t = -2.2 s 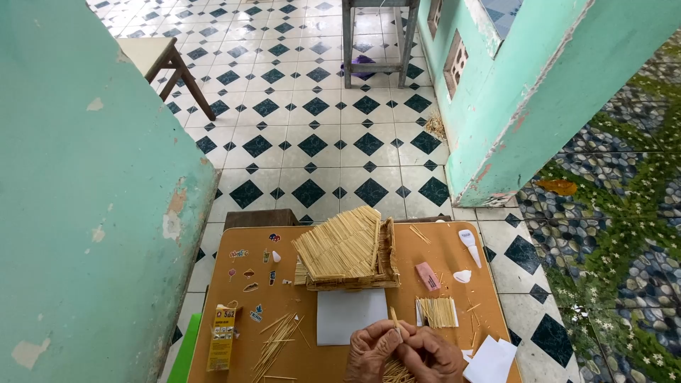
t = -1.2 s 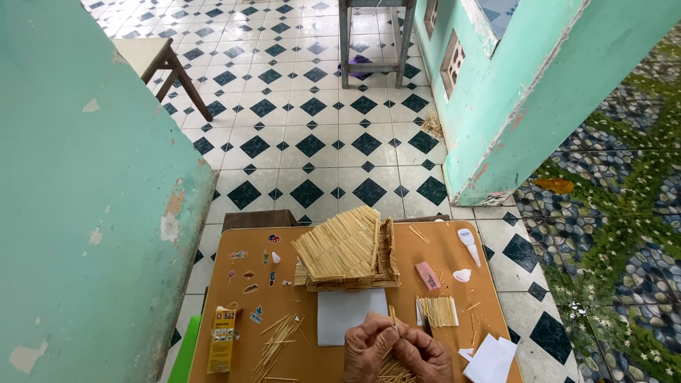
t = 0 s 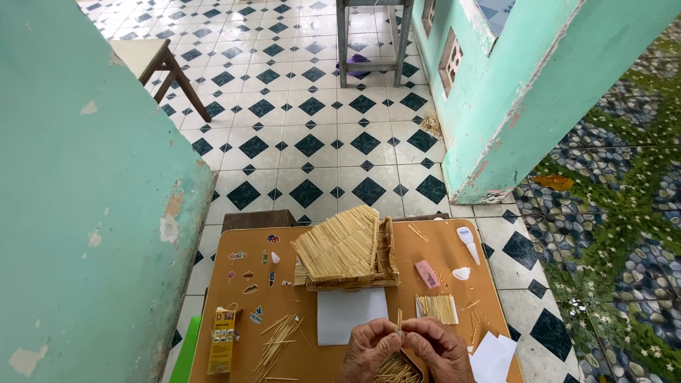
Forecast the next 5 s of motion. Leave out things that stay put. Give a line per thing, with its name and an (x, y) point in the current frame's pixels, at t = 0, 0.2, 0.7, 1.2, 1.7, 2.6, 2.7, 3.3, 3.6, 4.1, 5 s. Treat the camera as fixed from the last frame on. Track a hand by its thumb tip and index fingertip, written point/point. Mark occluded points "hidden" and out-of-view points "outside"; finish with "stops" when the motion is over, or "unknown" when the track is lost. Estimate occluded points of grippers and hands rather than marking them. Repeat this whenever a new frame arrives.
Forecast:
small white glue bottle: (461, 273) (461, 273) (461, 273) (462, 273) (466, 277) (421, 317) (419, 319) (413, 319) (414, 314) (412, 310) (417, 313)
left hand: (401, 336)/(402, 337) (403, 338)/(403, 339) (399, 332)/(403, 334) (400, 332)/(403, 333) (401, 334)/(403, 339) (396, 341)/(396, 348) (394, 343)/(394, 349) (396, 345)/(393, 352) (396, 341)/(396, 348) stops
right hand: (411, 336)/(403, 326) (407, 338)/(404, 327) (475, 292)/(486, 276) (458, 284)/(468, 267) (464, 284)/(468, 274) (437, 322)/(416, 308) (437, 321)/(414, 307) (423, 338)/(408, 310) (420, 347)/(411, 310) (424, 368)/(409, 308) outside/(411, 312)

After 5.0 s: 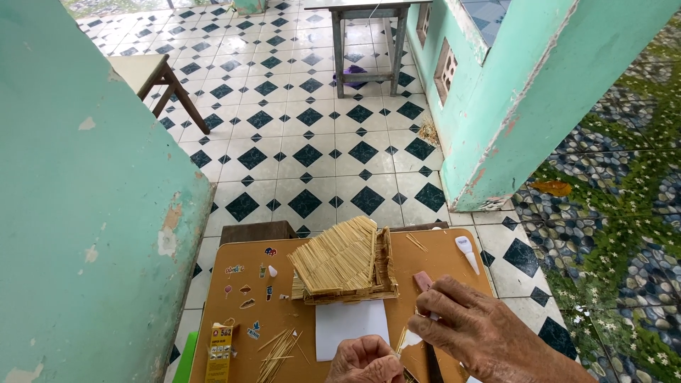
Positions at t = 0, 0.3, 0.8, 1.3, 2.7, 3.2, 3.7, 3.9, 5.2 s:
right hand: outside/(409, 329) outside/(412, 328) outside/(410, 329) (414, 382)/(413, 329) outside/(409, 332) (413, 345)/(410, 324) (431, 340)/(409, 313) (420, 333)/(410, 320) (426, 331)/(405, 308)

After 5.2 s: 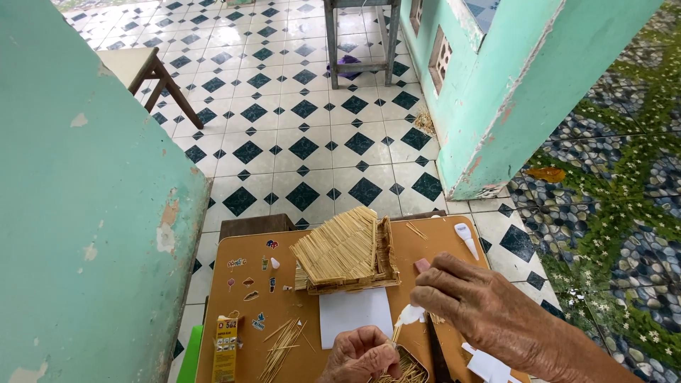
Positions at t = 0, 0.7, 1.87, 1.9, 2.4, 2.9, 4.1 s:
small white glue bottle: (412, 314) (417, 314) (415, 318) (415, 317) (413, 319) hidden (446, 291)
right hand: (430, 314)/(409, 293) (438, 310)/(411, 287) (450, 309)/(411, 290) (448, 309)/(411, 290) (435, 322)/(410, 296) (410, 337)/(409, 314) (454, 300)/(445, 278)

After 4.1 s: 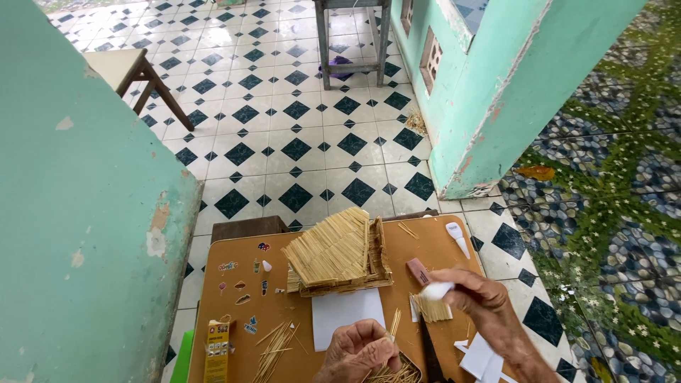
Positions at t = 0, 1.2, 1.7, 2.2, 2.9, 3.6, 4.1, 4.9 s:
small bundle of wooden toothpicks: (395, 323) (403, 326) (396, 325) (394, 326) (396, 334) (396, 342) stops
small white glue bottle: (436, 290) (457, 268) stops
left hand: (392, 341)/(391, 349) (403, 340)/(403, 346) (395, 337)/(394, 346) (393, 340)/(393, 347) (397, 349)/(396, 356) (401, 354)/(403, 346) (403, 366)/(399, 355) (403, 361)/(403, 355)
right hand: (445, 299)/(436, 277) (451, 276)/(456, 266) (453, 281)/(459, 265) (473, 300)/(475, 295) (433, 352)/(433, 345) (407, 360)/(411, 353) (408, 366)/(410, 360) (410, 368)/(410, 364)

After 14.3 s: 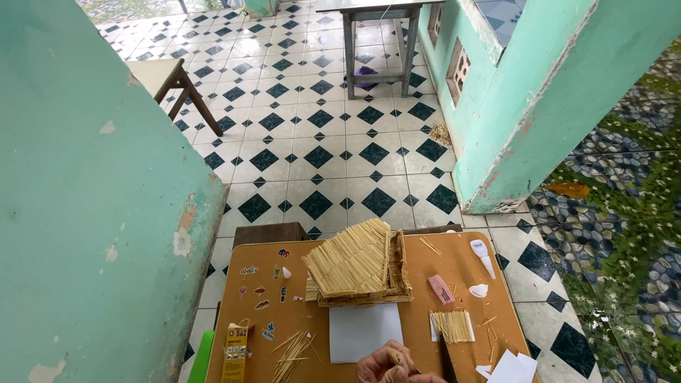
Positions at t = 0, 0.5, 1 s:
left hand: (408, 366)/(409, 371) (408, 357)/(411, 357) (402, 353)/(411, 350)

